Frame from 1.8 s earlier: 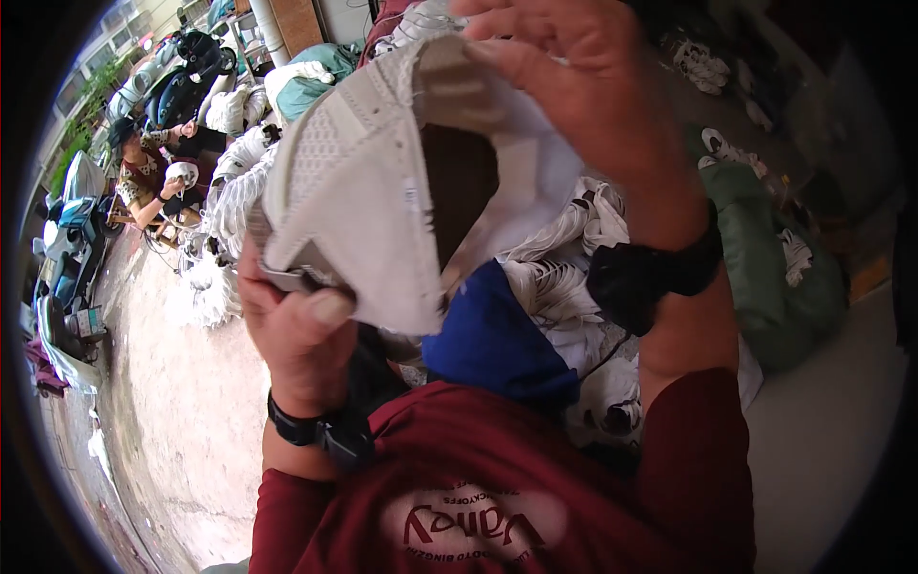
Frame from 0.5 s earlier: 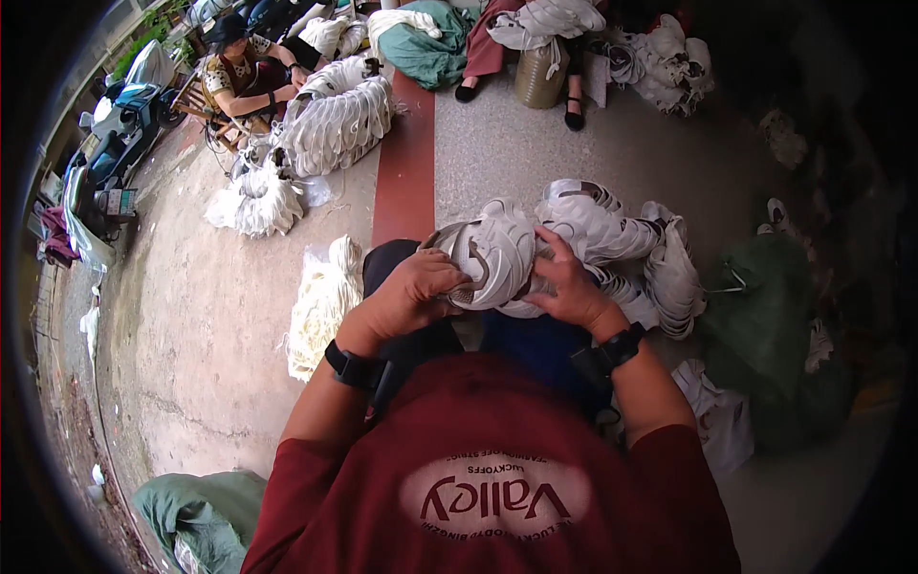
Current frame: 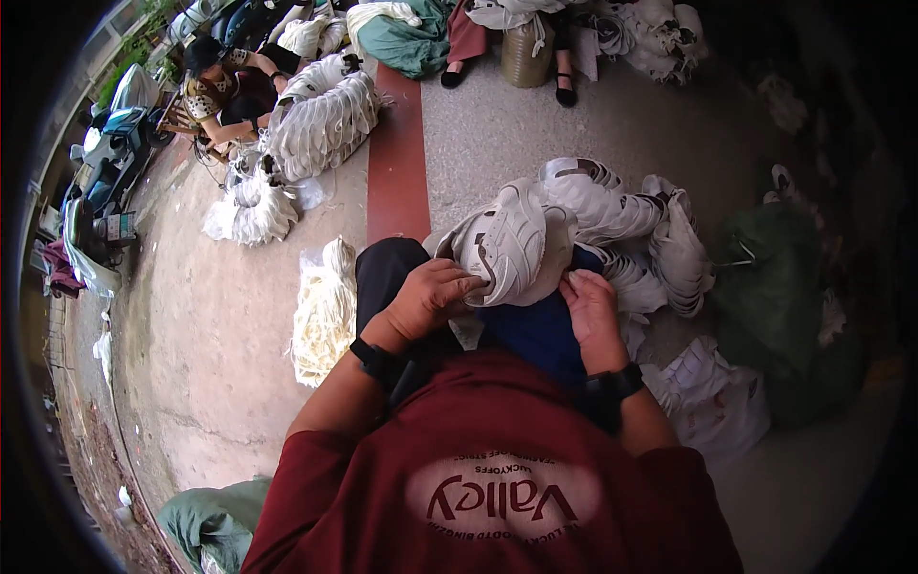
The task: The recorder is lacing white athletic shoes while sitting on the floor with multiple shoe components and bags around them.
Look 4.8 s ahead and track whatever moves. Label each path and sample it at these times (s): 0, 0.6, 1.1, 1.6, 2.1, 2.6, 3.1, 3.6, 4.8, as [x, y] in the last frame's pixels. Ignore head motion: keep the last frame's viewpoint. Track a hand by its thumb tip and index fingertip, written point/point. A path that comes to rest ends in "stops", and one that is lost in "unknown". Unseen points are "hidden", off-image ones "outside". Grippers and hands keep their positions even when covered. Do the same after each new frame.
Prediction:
stack of white shoe uppers: [519, 241] [498, 217] [486, 232] [457, 224] [457, 240] [451, 235] [455, 241] [456, 234] [462, 235]
white shoe upper: [498, 251] [481, 224] [472, 243] [446, 225] [447, 242] [443, 235] [446, 246] [447, 236] [453, 238]
left hand: [464, 307]/[488, 286] [449, 285]/[452, 248] [445, 294]/[438, 248] [445, 275]/[432, 243] [449, 293]/[435, 271] [444, 292]/[436, 259] [455, 296]/[443, 270] [457, 288]/[443, 257] [461, 284]/[449, 262]
right hand: [571, 274]/[574, 267] [546, 239]/[532, 211] [521, 226]/[486, 216] [611, 220]/[604, 224] [647, 295]/[658, 313] [627, 293]/[633, 303] [654, 317]/[670, 321] [669, 308]/[689, 308] [730, 264]/[756, 255]

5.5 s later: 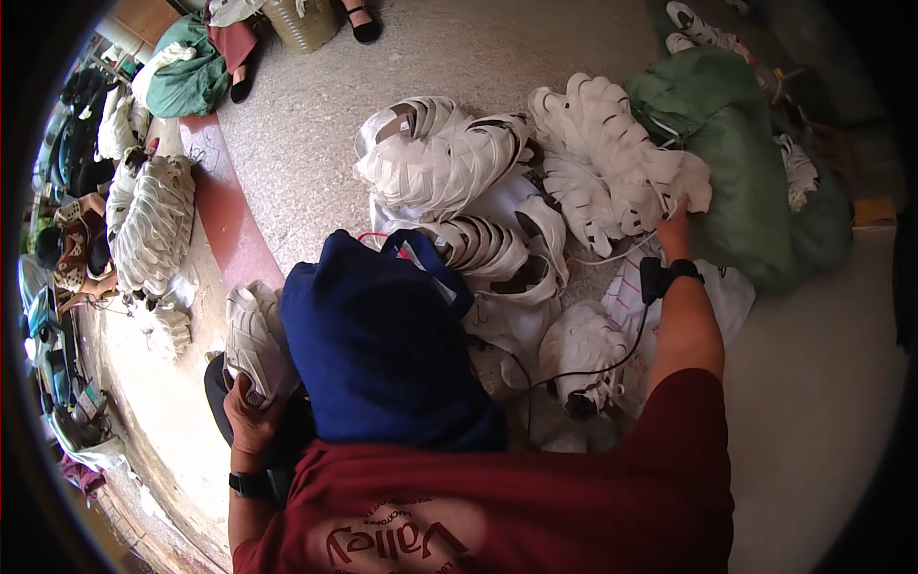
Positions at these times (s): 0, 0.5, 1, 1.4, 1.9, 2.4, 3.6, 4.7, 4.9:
stack of white shoe uppers: [260, 336] [263, 334] [262, 333] [261, 337] [233, 391] hidden [231, 381] stops
white shoe upper: [252, 346] [258, 342] [257, 340] [249, 355] [201, 450] hidden [219, 449] stops
white shoe upper: [545, 230] [545, 230] [552, 237] [584, 234] [194, 358] [208, 486] [245, 445] [265, 450] [271, 469]
white shoe upper: [516, 283] [516, 283] [520, 290] [579, 293] [302, 573] outside [320, 473] [271, 535] [269, 524]
laced white shoe upper: [681, 181] [695, 207] stops
left hand: [284, 393]/[260, 382] [278, 394]/[257, 378] [281, 394]/[259, 376] [286, 383]/[263, 371] [251, 405]/[219, 372] [214, 376]/[229, 353] [174, 441]/[186, 401] [187, 446]/[200, 408] [197, 476]/[201, 415]
right hand: [658, 214]/[683, 194] [534, 271]/[564, 258] [559, 288]/[560, 286] [627, 276]/[625, 265] [413, 315]/[394, 294] [315, 449]/[297, 438] [336, 377]/[322, 390] [288, 484]/[257, 351] [297, 427]/[283, 341]

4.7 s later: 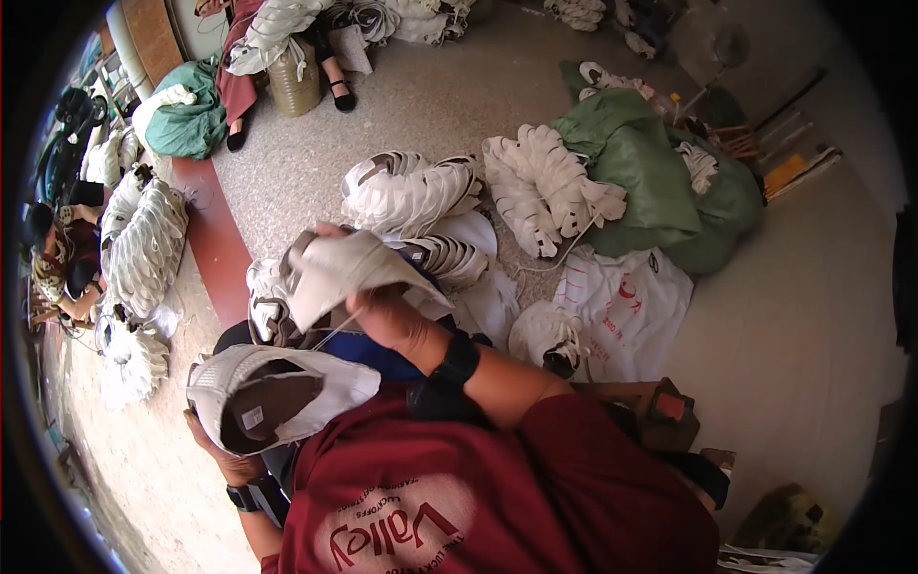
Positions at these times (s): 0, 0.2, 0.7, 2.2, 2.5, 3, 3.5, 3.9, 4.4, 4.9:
stack of white shoe uppers: [270, 294] [270, 294] [270, 294] [291, 290] [293, 289] [286, 297] [283, 298] [283, 302] [277, 297] [265, 297]
white shoe upper: [277, 396] [292, 390] [247, 350] hidden hidden hidden hidden hidden hidden hidden
white shoe upper: [359, 277] [368, 253] [406, 270] [275, 303] [275, 304] [270, 308] [274, 306] [276, 310] [272, 305] [276, 311]
laced white shoe upper: [605, 201] [605, 201] [605, 201] [605, 201] [599, 200] [608, 178] [602, 60] [534, 178] [495, 271] [495, 271]
left hand: [182, 408]/[204, 370] [199, 412]/[209, 366] [268, 437]/[231, 408] [282, 313]/[266, 290] [279, 316]/[261, 296] [275, 316]/[261, 295] [285, 311]/[268, 288] [289, 310]/[271, 287] [292, 317]/[270, 288] [275, 338]/[247, 301]
right hand: [352, 298]/[324, 233] [359, 267]/[341, 234] [365, 315]/[368, 234] [453, 220]/[470, 187] [591, 211]/[603, 189] [634, 157]/[641, 153] [654, 44]/[659, 36] [528, 164]/[539, 163] [414, 245]/[419, 239] [308, 342]/[306, 303]

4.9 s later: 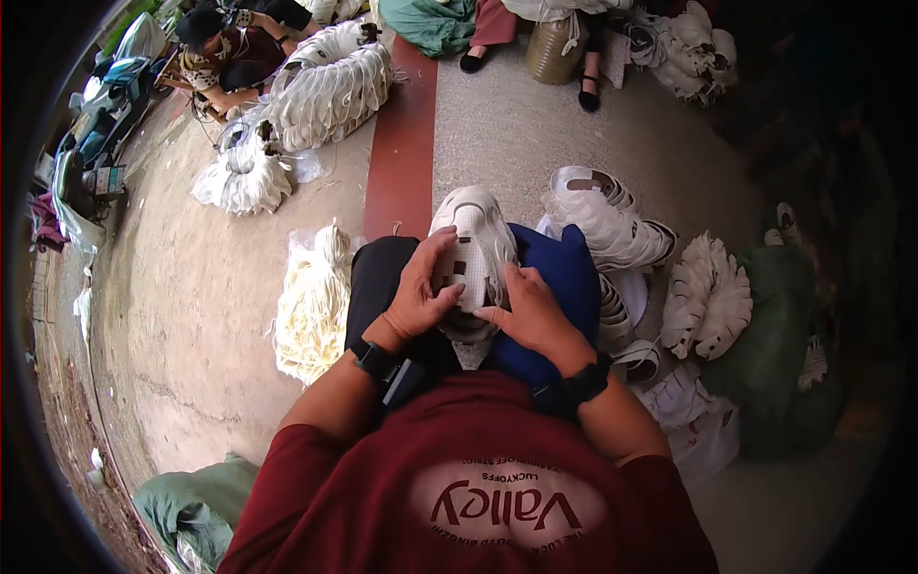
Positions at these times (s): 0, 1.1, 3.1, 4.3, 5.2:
left hand: [461, 288]/[455, 236] [366, 292]/[369, 282] [417, 340]/[418, 338] [395, 321]/[396, 321] [327, 343]/[326, 337]
right hand: [481, 310]/[502, 275] [492, 361]/[482, 316] [454, 494]/[411, 422] [553, 293]/[528, 208] [452, 278]/[436, 247]

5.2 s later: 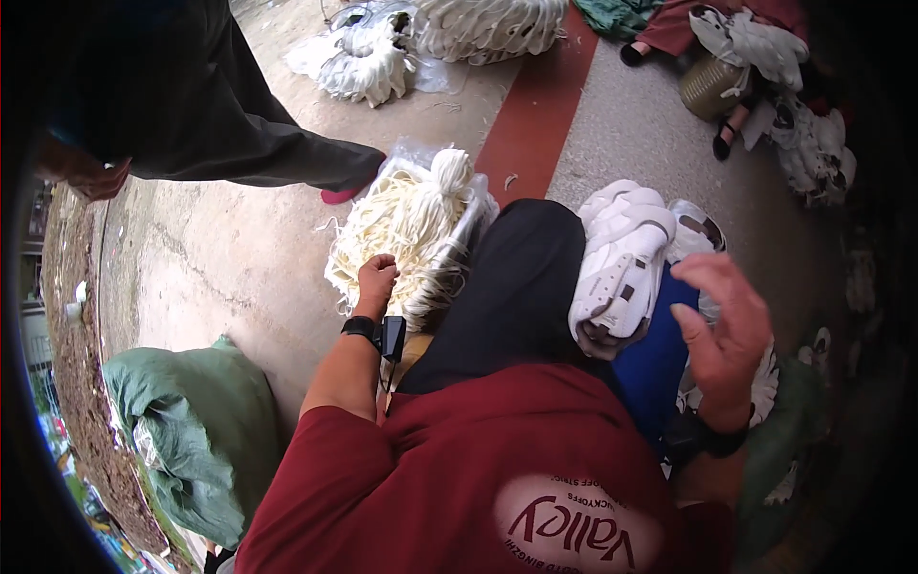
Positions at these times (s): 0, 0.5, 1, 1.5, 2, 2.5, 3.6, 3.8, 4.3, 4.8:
flat white shoelace: hidden [412, 276] [450, 247] [582, 300] [529, 284] [516, 297] [509, 217] [509, 219] [499, 246] [507, 242]
left hand: [396, 268]/[396, 260] [413, 278]/[406, 273] [447, 236]/[457, 243] [510, 256]/[514, 260] [328, 225]/[330, 225] [669, 346]/[662, 311] [586, 251]/[581, 246] [584, 251]/[580, 247] [601, 250]/[600, 243] [607, 249]/[605, 244]
right hand: [683, 310]/[693, 276] [609, 332]/[607, 319] [626, 326]/[635, 298] [654, 371]/[642, 368] [709, 365]/[700, 369] [626, 336]/[619, 335] [625, 256]/[633, 257] stops

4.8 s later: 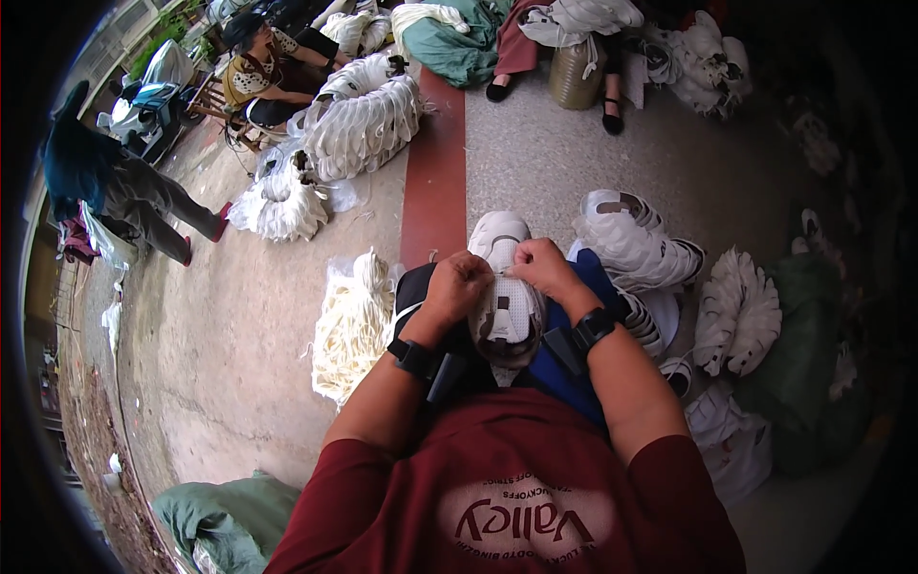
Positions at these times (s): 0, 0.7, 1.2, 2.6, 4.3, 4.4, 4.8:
flat white shoelace: [406, 309] [410, 304] [411, 303] [415, 299] [516, 260] [502, 264] [495, 272]
left hand: [487, 276]/[486, 273] [488, 274]/[485, 270] [494, 276]/[490, 275] [507, 278]/[493, 264] [261, 356]/[262, 358] [260, 370]/[260, 375] [375, 316]/[384, 327]
right hand: [509, 272]/[524, 271] [509, 272]/[525, 271] [521, 278]/[522, 271] [515, 274]/[521, 268] [772, 347]/[779, 345] [728, 333]/[729, 334] [543, 284]/[555, 284]

